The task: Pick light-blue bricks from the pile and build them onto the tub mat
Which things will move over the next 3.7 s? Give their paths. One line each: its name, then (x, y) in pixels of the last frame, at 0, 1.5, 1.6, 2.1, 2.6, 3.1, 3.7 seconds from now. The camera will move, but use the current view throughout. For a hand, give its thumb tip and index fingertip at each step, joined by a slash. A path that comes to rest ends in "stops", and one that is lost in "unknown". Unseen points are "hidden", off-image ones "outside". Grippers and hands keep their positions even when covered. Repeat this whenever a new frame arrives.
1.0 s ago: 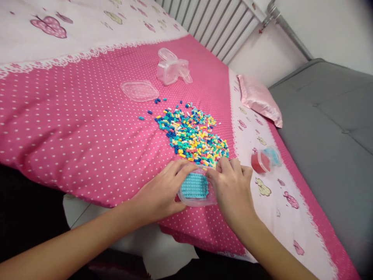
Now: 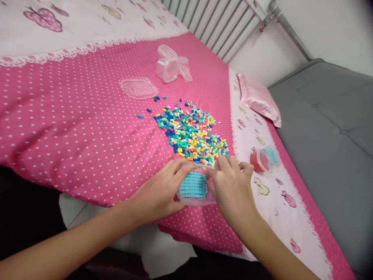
clear plastic tub with light-blue brick mat: (196, 186) (197, 186) (197, 186) (197, 186) (197, 186) (199, 184) (186, 178)
left hand: (183, 196)/(201, 170) (183, 196)/(201, 171) (183, 196)/(201, 171) (182, 196)/(201, 170) (183, 195)/(199, 168) (183, 191)/(197, 165) (174, 182)/(182, 155)
right hand: (210, 174)/(210, 178) (212, 173)/(209, 177) (213, 173)/(209, 176) (219, 174)/(210, 177) (222, 173)/(211, 175) (229, 179)/(216, 183) (252, 165)/(246, 162)

